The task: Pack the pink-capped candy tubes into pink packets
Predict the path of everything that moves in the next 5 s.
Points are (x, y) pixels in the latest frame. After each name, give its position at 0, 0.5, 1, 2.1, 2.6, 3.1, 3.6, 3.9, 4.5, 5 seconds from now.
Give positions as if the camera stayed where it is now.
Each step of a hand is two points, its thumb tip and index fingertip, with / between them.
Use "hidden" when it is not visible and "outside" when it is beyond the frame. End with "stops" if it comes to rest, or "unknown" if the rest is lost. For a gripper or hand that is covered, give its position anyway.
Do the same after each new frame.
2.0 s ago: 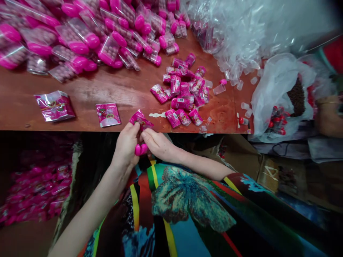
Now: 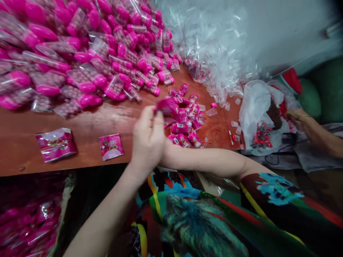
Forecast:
pink printed packet: (167, 108) (195, 132) (164, 117) (154, 142) (159, 137) (163, 133) (147, 161) (147, 160) (140, 165) (147, 165)
clear tube filled with pink candy: hidden hidden hidden hidden hidden hidden (167, 163) (165, 165) (171, 168) (157, 168)
pink flip-top cap with open lid: hidden hidden hidden hidden hidden hidden (165, 159) (163, 162) (165, 163) (156, 164)
left hand: (162, 112)/(165, 117) (180, 138)/(182, 135) (159, 123)/(163, 123) (157, 151)/(159, 151) unknown

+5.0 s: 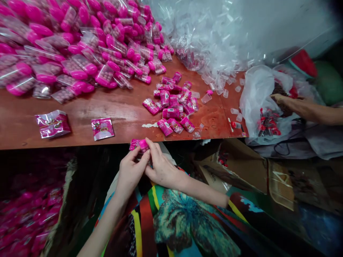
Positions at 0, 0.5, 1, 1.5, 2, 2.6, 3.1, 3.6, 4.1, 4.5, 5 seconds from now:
pink printed packet: (135, 145) (143, 146) (140, 144) (139, 145) (145, 148) (148, 151) (149, 158) (154, 158) (154, 161) (148, 154) (150, 155)
clear tube filled with pink candy: (145, 148) (150, 156) (146, 155) (144, 159) (147, 164) (148, 165) (149, 170) (151, 172) (153, 174) (146, 167) (150, 168)
pink flip-top cap with open lid: (143, 144) (151, 152) (151, 149) (148, 153) (151, 158) (151, 162) (151, 168) (155, 170) (156, 172) (150, 163) (151, 166)
left hand: (150, 153)/(149, 148) (154, 160)/(154, 156) (152, 159)/(153, 151) (154, 156)/(150, 149) (154, 160)/(153, 154) (157, 162)/(156, 160) (157, 170)/(157, 166) (158, 171)/(160, 168) (160, 174)/(160, 170) (156, 164)/(154, 163) (158, 167)/(157, 166)
right hand: (143, 163)/(144, 140) (149, 155)/(144, 151) (160, 142)/(154, 136) (157, 149)/(155, 144) (159, 150)/(157, 152) (161, 159)/(160, 159) (160, 166)/(159, 168) (163, 165)/(162, 168) (163, 168)/(163, 169) (162, 165)/(157, 159) (157, 165)/(152, 161)

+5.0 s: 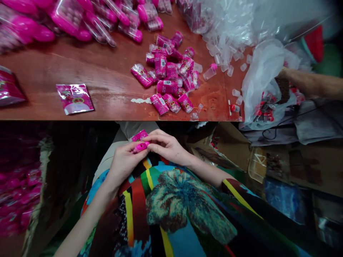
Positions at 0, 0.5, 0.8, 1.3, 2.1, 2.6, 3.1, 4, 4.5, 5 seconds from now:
pink printed packet: (140, 136) (141, 139) (141, 140) (141, 144) hidden hidden hidden (139, 135) (134, 137) (128, 136)
pink flip-top cap with open lid: (141, 147) (140, 149) (140, 149) (141, 150) (134, 142) (134, 142) (138, 144) (147, 144) (145, 143) (142, 140)
left hand: (149, 149)/(149, 148) (149, 151)/(145, 156) (148, 151)/(146, 156) (153, 155)/(150, 156) (150, 144)/(147, 148) (149, 142)/(145, 148) unknown
right hand: (148, 147)/(142, 142) (145, 147)/(141, 146) (144, 148)/(140, 147) (145, 149)/(143, 149) (134, 160)/(135, 135) (137, 158)/(134, 136) (138, 160)/(136, 140) (154, 141)/(153, 138) (154, 139)/(156, 138) (149, 141)/(151, 145)

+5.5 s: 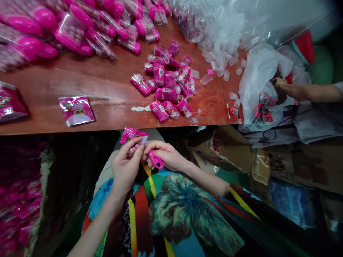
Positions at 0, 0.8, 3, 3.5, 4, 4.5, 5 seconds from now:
pink printed packet: (133, 136) (142, 137) hidden hidden hidden hidden hidden
clear tube filled with pink candy: (133, 150) (132, 149) hidden (155, 139) (151, 146) stops
pink flip-top cap with open lid: (156, 160) (168, 162) (218, 96) (216, 101) stops
pink tube cap: (210, 72) (210, 72) hidden (159, 128) (151, 137) stops
left hand: (144, 146)/(141, 139) (125, 129)/(143, 137) unknown
right hand: (150, 153)/(147, 153) (160, 149)/(162, 158) (221, 96)/(221, 98) (167, 132)/(162, 123) (151, 140)/(145, 134) (148, 161)/(145, 134) (151, 155)/(148, 131)

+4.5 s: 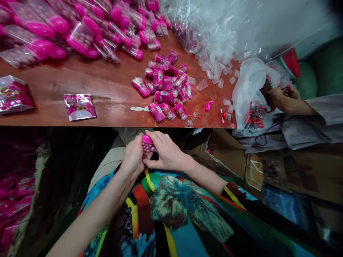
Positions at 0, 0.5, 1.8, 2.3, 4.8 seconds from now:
clear tube filled with pink candy: (147, 146) (148, 144) (163, 136) (151, 134) (142, 141)
pink tube cap: (147, 139) (149, 137) (171, 128) (157, 128) (157, 135)
left hand: (146, 134)/(147, 141) (141, 127)/(150, 141) (127, 132)/(140, 141) (142, 140)/(125, 124) unknown
right hand: (144, 159)/(143, 133) (147, 153)/(146, 130) (164, 132)/(162, 131) (146, 135)/(147, 132) (139, 143)/(137, 131)

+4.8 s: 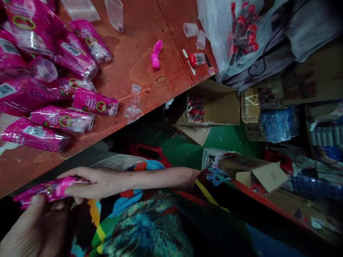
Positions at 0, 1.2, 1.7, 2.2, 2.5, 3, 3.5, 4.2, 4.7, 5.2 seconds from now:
pink printed packet: (40, 193) (31, 252) outside outside outside outside outside outside outside outside
clear tube filled with pink candy: (70, 189) (60, 234) (49, 246) outside outside outside (35, 243) outside outside (40, 242)
pink tube cap: (69, 186) (56, 234) (44, 247) outside outside outside (25, 250) outside outside (18, 253)
right hand: (58, 204)/(47, 183) (53, 249)/(55, 226) outside/(41, 241) outside/(34, 246) outside outside outside/(19, 240) outside outside outside/(28, 231)

